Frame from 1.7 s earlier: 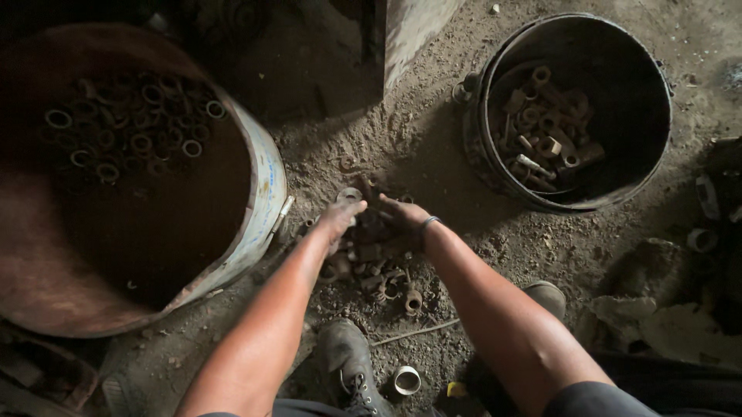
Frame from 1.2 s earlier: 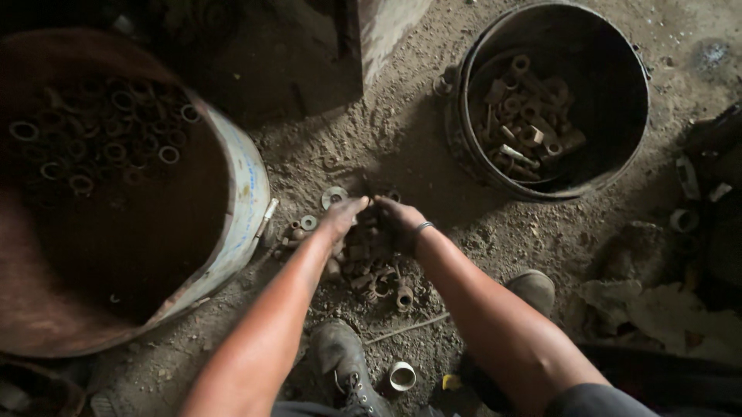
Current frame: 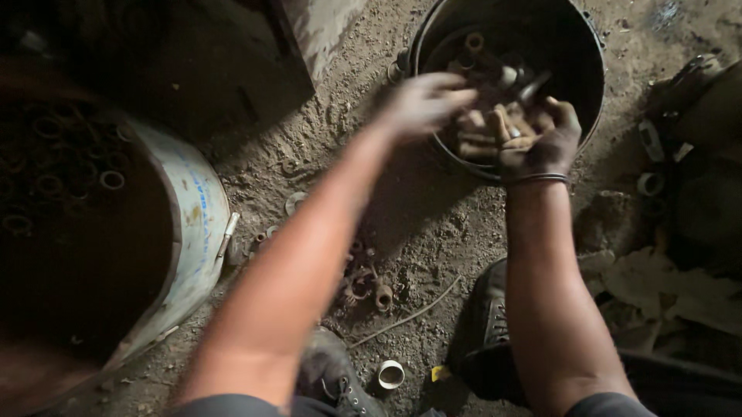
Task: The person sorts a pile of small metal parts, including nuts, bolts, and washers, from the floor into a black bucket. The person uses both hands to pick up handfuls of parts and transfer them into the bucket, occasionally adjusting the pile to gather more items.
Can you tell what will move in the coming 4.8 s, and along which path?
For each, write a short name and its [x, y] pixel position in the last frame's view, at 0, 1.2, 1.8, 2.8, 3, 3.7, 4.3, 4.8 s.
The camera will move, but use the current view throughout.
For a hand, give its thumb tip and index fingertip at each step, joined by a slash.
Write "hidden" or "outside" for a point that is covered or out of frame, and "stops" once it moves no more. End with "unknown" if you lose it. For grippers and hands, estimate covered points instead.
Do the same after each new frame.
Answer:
handful of rusty metal parts with a long rod: [501, 120] [475, 136] [475, 136] [475, 136] [475, 136] [475, 136] hidden hidden
handful of rusty nuts and fittings: hidden [355, 220] [384, 237] [382, 231] [380, 235] [383, 230] [487, 113] [467, 110]
left hand: [464, 102]/[459, 90] [335, 213]/[336, 206] [356, 224]/[349, 217] [370, 236]/[366, 235] [373, 235]/[364, 236] [400, 191]/[397, 210] [328, 230]/[301, 218] [328, 242]/[301, 239]
right hand: [548, 102]/[528, 104] [348, 234]/[348, 210] [389, 225]/[376, 230] [372, 209]/[360, 220] [373, 210]/[359, 220] [400, 196]/[388, 209] [525, 103]/[498, 110] [340, 261]/[353, 272]

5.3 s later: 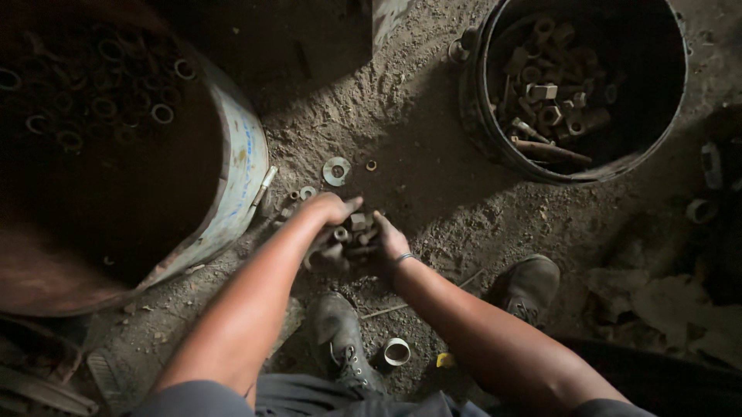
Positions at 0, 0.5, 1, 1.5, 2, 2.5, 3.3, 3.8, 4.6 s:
handful of rusty nuts and bolts: [351, 235] [362, 221] [385, 207] [494, 140] [583, 98] [555, 88] stops
handful of rusty bolts and washers: [302, 221] [302, 221] [302, 221] [302, 221] hidden hidden [315, 224] [347, 221] [359, 202]
left hand: [364, 199]/[335, 205] [358, 194]/[349, 204] [373, 176]/[368, 190] [529, 106]/[503, 114] [426, 111]/[416, 94] [293, 175]/[290, 179] [304, 196]/[290, 201] [332, 204]/[330, 210] [349, 177]/[343, 183]
right hand: [378, 214]/[364, 226] [378, 193]/[354, 214] [392, 184]/[358, 192] [518, 122]/[481, 110] [643, 96]/[616, 83] [374, 172]/[369, 162] [363, 204]/[365, 187] [359, 203]/[368, 203] [366, 178]/[370, 197]

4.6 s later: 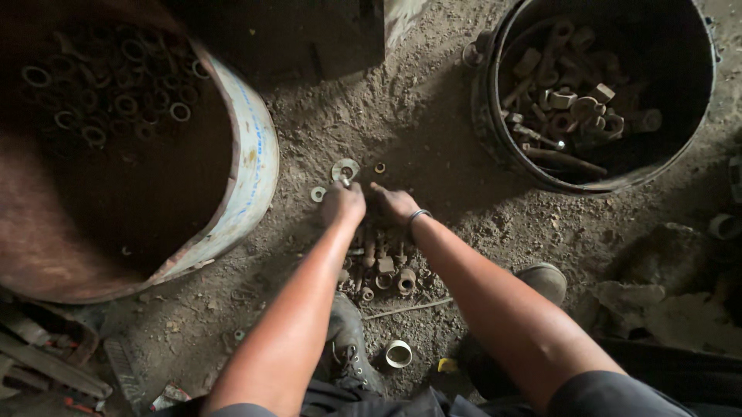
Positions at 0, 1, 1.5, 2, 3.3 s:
handful of rusty bolts and washers: [364, 208] [412, 194] [574, 121] [602, 102] [618, 92]
left hand: [355, 183]/[350, 188] [417, 159]/[414, 173] [553, 64]/[545, 73] [345, 147]/[331, 142] [365, 151]/[356, 148]
right hand: [374, 184]/[377, 203] [447, 168]/[407, 177] [636, 111]/[601, 111] [633, 81]/[612, 91] [436, 193]/[437, 195]

